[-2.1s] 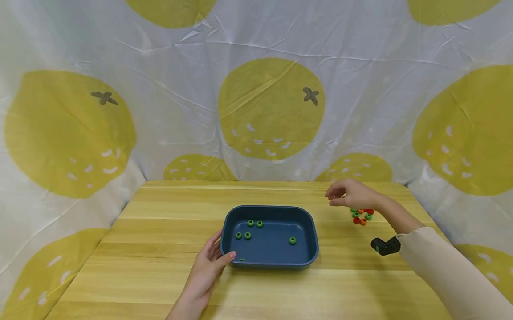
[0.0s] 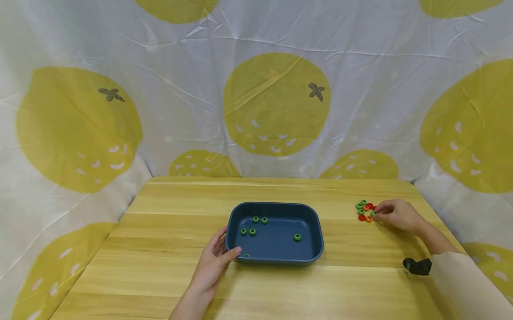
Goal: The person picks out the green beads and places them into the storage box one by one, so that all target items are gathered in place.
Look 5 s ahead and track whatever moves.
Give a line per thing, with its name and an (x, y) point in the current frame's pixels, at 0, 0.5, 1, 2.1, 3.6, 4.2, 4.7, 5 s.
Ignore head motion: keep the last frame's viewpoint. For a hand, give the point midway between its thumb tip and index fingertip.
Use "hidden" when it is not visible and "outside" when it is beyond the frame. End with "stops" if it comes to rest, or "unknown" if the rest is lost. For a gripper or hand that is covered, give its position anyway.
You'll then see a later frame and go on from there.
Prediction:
green bead: (373, 214) (374, 209) (362, 204) (337, 198) (293, 193) (274, 200) (263, 204) (284, 240)
right hand: (369, 216) (371, 210) (357, 206) (331, 201) (289, 197) (270, 202) (258, 207) (249, 208)

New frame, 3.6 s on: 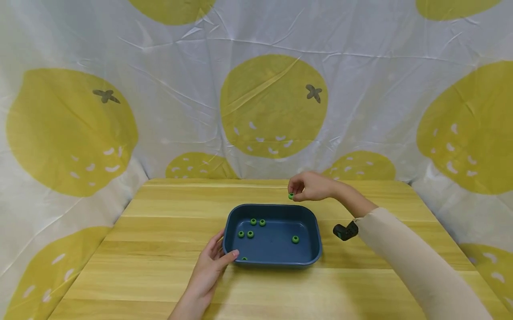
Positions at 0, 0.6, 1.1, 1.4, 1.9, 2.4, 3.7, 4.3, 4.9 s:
green bead: (291, 196) (272, 203) (260, 207) (283, 245) stops
right hand: (287, 199) (268, 205) (256, 209) (246, 210) (254, 211) (265, 210) (296, 199) (319, 195) (337, 198)

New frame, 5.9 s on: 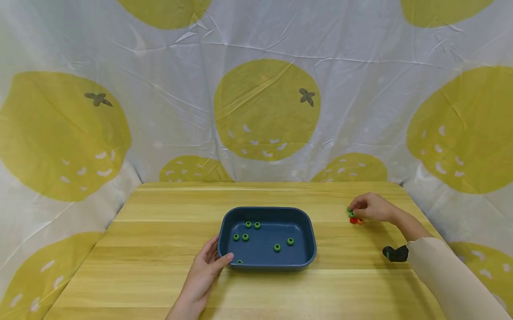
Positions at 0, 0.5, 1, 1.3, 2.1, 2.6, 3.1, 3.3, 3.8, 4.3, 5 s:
green bead: (352, 214) (351, 215) (350, 216) (351, 214) (340, 208) (327, 206) (314, 204) (308, 202) (292, 202) (278, 204) (258, 211)
right hand: (346, 213) (347, 217) (345, 219) (345, 217) (336, 210) (324, 209) (310, 206) (304, 204) (288, 204) (274, 206) (255, 211)

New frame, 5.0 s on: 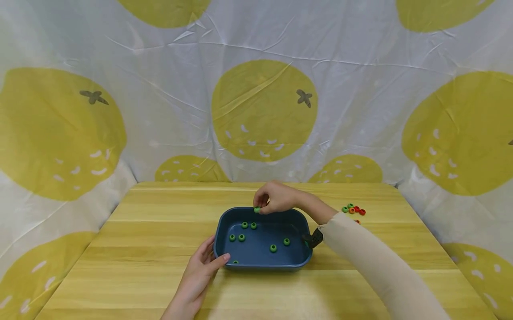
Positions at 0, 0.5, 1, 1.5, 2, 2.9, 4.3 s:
green bead: (257, 210) (265, 247) stops
right hand: (252, 211) (240, 212) (248, 211) (259, 209) (272, 204) (298, 200) (339, 205)

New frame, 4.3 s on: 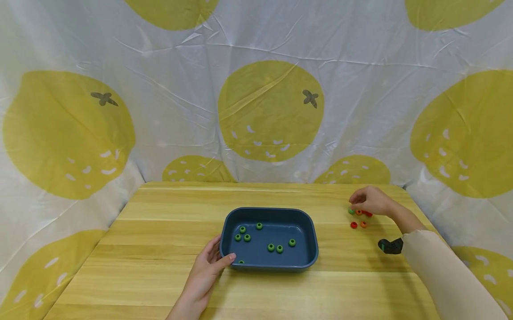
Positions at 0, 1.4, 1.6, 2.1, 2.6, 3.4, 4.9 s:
green bead: (351, 211) (351, 211) (348, 208) (342, 206) (329, 206) (314, 206) (276, 210)
right hand: (345, 206) (344, 213) (343, 210) (336, 206) (325, 208) (310, 208) (270, 212)

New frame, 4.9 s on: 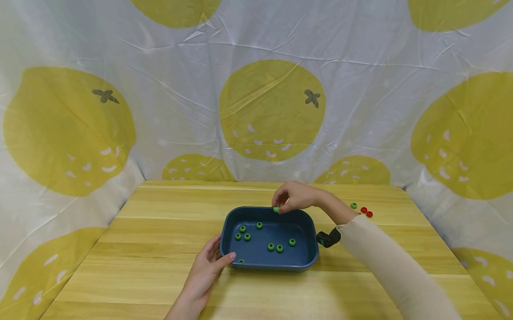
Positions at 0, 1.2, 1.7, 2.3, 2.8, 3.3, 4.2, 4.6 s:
green bead: (277, 210) (254, 262) stops
right hand: (271, 211) (258, 215) (264, 214) (278, 210) (293, 208) (308, 204) (336, 198) (345, 199)

